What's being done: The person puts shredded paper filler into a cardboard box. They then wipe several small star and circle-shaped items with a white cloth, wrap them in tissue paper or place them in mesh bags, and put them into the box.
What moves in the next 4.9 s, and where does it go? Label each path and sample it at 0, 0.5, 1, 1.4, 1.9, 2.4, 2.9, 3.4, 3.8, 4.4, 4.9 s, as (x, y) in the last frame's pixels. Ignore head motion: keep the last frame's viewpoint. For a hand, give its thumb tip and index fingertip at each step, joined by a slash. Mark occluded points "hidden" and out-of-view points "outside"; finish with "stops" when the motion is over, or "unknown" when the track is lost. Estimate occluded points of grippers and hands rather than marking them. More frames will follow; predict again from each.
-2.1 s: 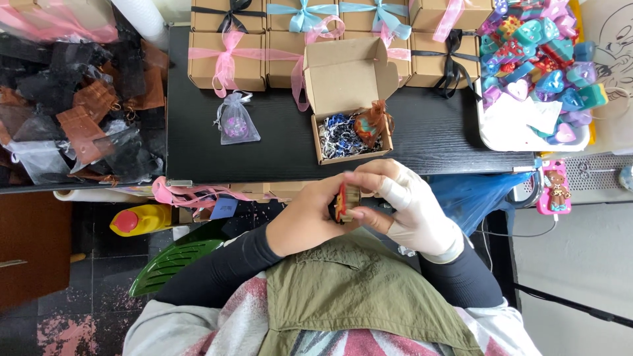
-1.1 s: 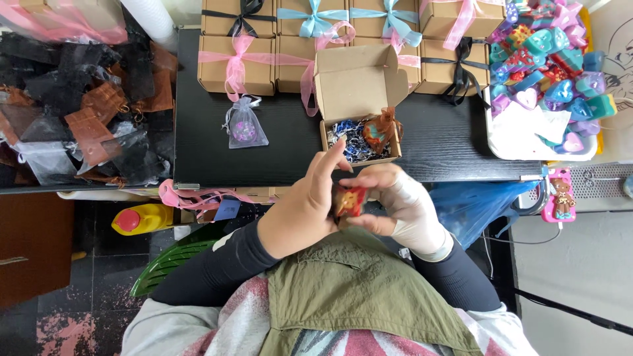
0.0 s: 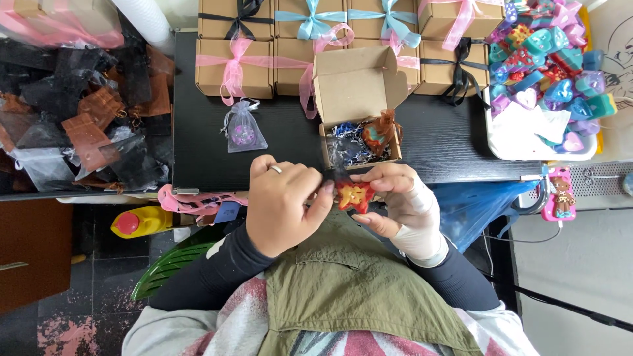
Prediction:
red and gold star-shaped item: (353, 196) (360, 181) (375, 204) (377, 238) (373, 214) (352, 212) (355, 245) (345, 220) (339, 219) (346, 218) (351, 164)
black mesh bag: (339, 168) (325, 162) (341, 208) (344, 255) (355, 242) (343, 233) (355, 234) (351, 208) (344, 209) (348, 209) (352, 162)
left hand: (333, 184)/(312, 197) (339, 195)/(324, 203) (332, 258)/(302, 244) (343, 216)/(375, 231) (351, 204)/(383, 216) (341, 192)/(373, 194) (334, 196)/(380, 208) (354, 200)/(369, 191) (332, 173)/(359, 165) (343, 172)/(358, 155) (335, 164)/(335, 143)
right hand: (359, 221)/(374, 188) (355, 205)/(382, 186) (385, 229)/(404, 193) (400, 254)/(391, 227) (395, 230)/(400, 213) (363, 235)/(380, 213) (373, 245)/(386, 223) (368, 229)/(379, 196) (366, 219)/(380, 209) (353, 228)/(355, 182) (359, 155)/(374, 151)

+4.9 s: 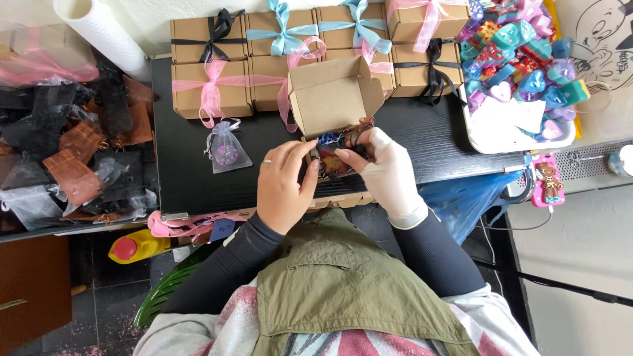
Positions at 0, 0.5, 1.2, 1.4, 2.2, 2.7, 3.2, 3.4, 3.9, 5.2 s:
red and gold star-shaped item: (333, 162) (329, 164) (327, 175) (326, 175) (324, 173) (322, 171) (311, 165) (311, 165) (311, 165) hidden
black mesh bag: (334, 160) (331, 162) (332, 171) (330, 174) (333, 176) (327, 169) (316, 164) (316, 164) (316, 164) hidden
white mesh bag with purple item: (226, 151) (226, 151) (226, 151) (226, 151) (226, 151) (226, 151) (226, 151) (226, 141) (239, 146) (345, 166)
brown mesh bag with teal item: (360, 133) (360, 133) (360, 133) (360, 133) (360, 133) (360, 133) (360, 133) (360, 133) (348, 139) (370, 135)
open cardboard box with shredded filler: (335, 122) (335, 122) (340, 132) (341, 134) (342, 133) (337, 130) (330, 127) (335, 130) stops
left hand: (317, 163)/(314, 142) (310, 168)/(308, 148) (329, 190)/(325, 162) (325, 193)/(325, 165) (332, 190)/(337, 161) (326, 188)/(326, 157) (234, 134)/(218, 126) (254, 154)/(233, 123) (250, 165)/(228, 124) (343, 180)/(351, 176)
right hand: (340, 152)/(354, 147) (336, 150)/(351, 149) (345, 169)/(348, 152) (343, 170)/(341, 163) (328, 197)/(339, 178) (327, 204)/(340, 176) (323, 191)/(329, 175) (345, 165)/(354, 158) (351, 145)/(358, 131) (362, 138)/(368, 125)

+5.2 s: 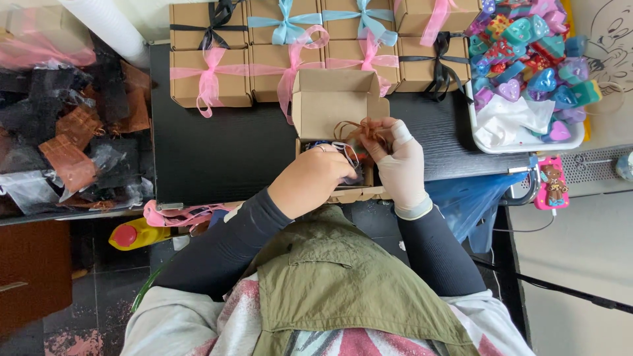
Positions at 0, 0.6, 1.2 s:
brown mesh bag with teal item: (372, 137) (350, 147) (358, 155)
left hand: (343, 181)/(352, 177) (333, 170)/(333, 165) (341, 160)/(349, 145)
right hand: (364, 138)/(370, 124) (357, 152)/(364, 144) (366, 166)/(370, 159)

